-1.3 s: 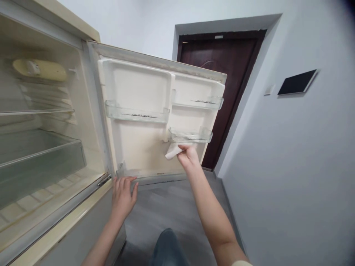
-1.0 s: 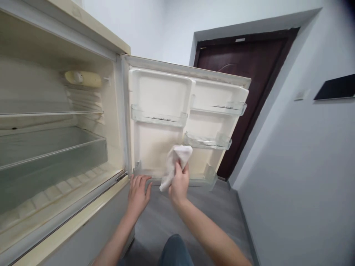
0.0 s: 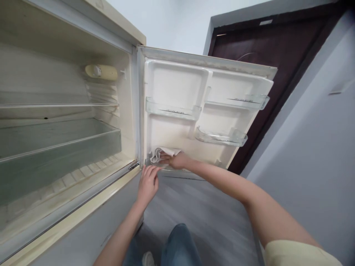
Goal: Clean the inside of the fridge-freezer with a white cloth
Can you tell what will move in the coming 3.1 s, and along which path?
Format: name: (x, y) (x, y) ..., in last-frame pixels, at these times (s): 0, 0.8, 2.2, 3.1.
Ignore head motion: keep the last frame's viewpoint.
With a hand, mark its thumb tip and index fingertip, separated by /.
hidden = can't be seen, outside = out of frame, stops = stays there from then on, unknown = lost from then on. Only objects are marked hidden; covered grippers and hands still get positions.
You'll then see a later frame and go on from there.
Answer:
white cloth: (163, 154) (175, 132) hidden (218, 151)
right hand: (166, 161)/(159, 159) (173, 145)/(166, 134) unknown

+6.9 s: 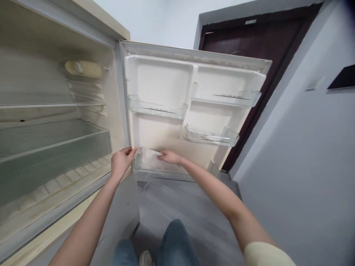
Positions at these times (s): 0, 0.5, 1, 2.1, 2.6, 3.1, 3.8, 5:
white cloth: (151, 157) (165, 173) hidden (228, 179) (231, 180) (211, 190) (143, 172) (133, 181)
right hand: (158, 158)/(158, 161) (168, 173)/(170, 174) unknown

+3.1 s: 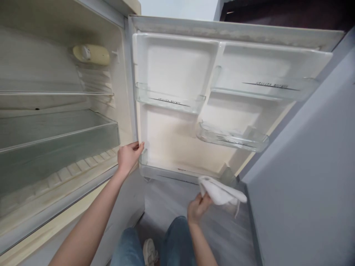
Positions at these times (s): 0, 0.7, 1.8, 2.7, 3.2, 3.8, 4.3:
white cloth: (221, 193) (149, 167) (139, 176) (209, 193) (211, 192) (157, 185) (162, 186)
right hand: (198, 194)/(202, 186) (137, 182)/(130, 171) (151, 168)/(139, 169) (221, 187)/(217, 181) (219, 190)/(217, 183) (167, 178)/(163, 175) (174, 180)/(169, 176)

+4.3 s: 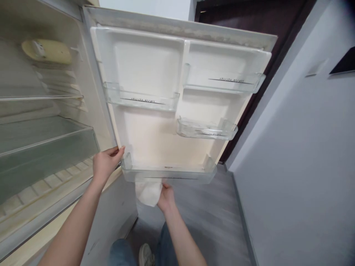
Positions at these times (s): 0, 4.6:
white cloth: (149, 191) outside
fridge door with clear shelves: (175, 100) (211, 132)
right hand: (161, 182)/(155, 179) (201, 260)/(194, 259)

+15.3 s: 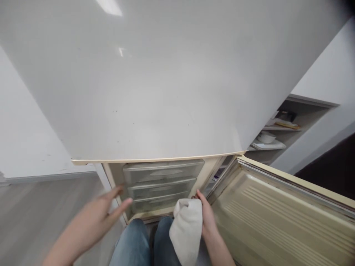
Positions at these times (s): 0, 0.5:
white cloth: (186, 229) (170, 231)
left hand: (129, 199)/(126, 184) (168, 212)/(170, 212)
right hand: (194, 190)/(195, 201) (178, 192)/(175, 194)

